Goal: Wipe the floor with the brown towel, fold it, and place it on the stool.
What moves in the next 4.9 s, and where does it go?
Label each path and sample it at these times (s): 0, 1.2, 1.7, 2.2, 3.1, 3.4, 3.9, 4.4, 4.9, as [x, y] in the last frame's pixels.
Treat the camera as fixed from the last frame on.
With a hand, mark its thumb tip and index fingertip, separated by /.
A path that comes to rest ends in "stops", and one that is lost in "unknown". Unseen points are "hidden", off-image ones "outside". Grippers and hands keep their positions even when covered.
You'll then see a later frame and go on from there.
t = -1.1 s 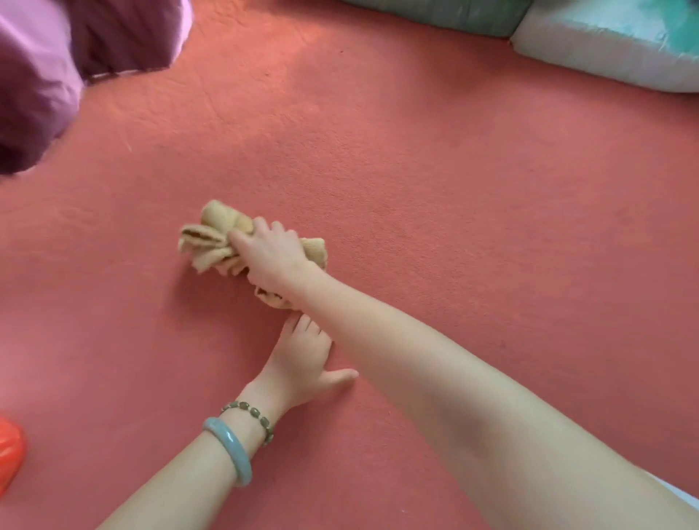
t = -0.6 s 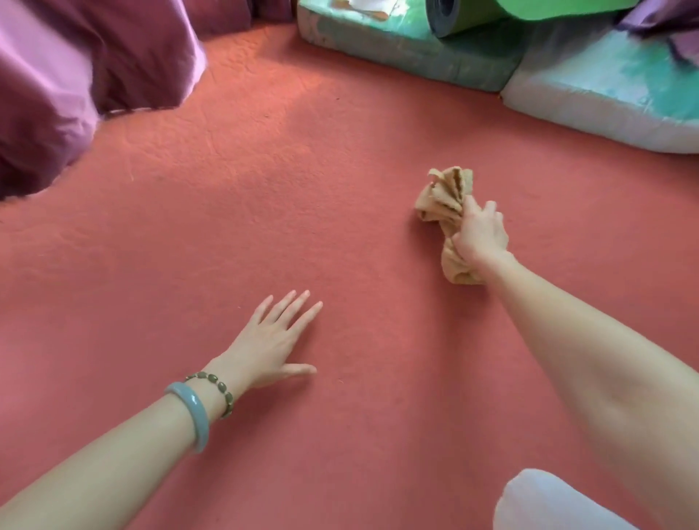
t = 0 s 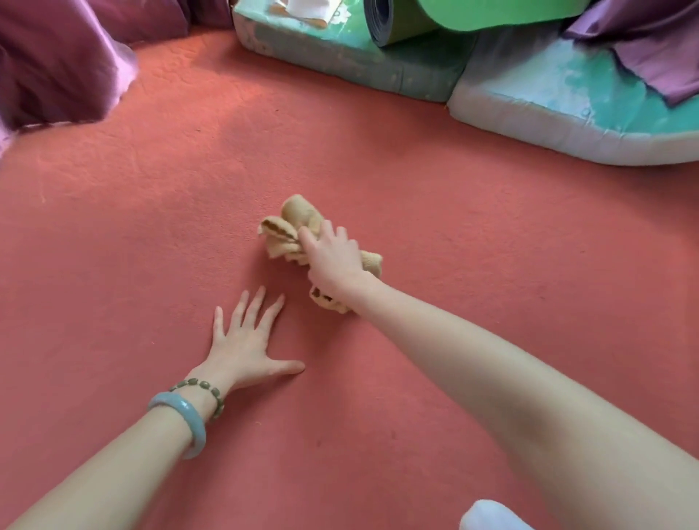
brown towel: [317, 252] [471, 244] [439, 180] [306, 165] [277, 121] [382, 130] [267, 196] outside hidden
left hand: [306, 364]/[280, 291] [392, 278]/[365, 218] [345, 293]/[347, 231] [216, 261]/[207, 203] [211, 236]/[198, 185] [210, 236]/[194, 181] [217, 239]/[202, 188] [148, 96]/[108, 76] unknown
right hand: [318, 258]/[307, 233] [477, 253]/[465, 219] [440, 177]/[441, 164] [307, 176]/[306, 154] [276, 119]/[273, 99] [380, 135]/[392, 120] [278, 207]/[259, 180] outside unknown

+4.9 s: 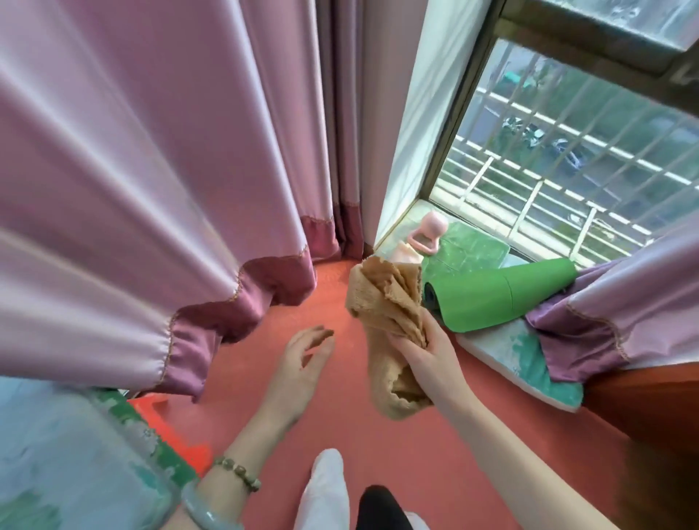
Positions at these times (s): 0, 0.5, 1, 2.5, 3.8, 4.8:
brown towel: [390, 333] [361, 263] [426, 264] outside outside outside
left hand: [338, 338]/[337, 331] [395, 274]/[340, 232] [416, 285]/[361, 243] outside outside outside
right hand: [390, 334]/[388, 310] [377, 263]/[352, 217] [459, 243]/[425, 228] outside outside outside

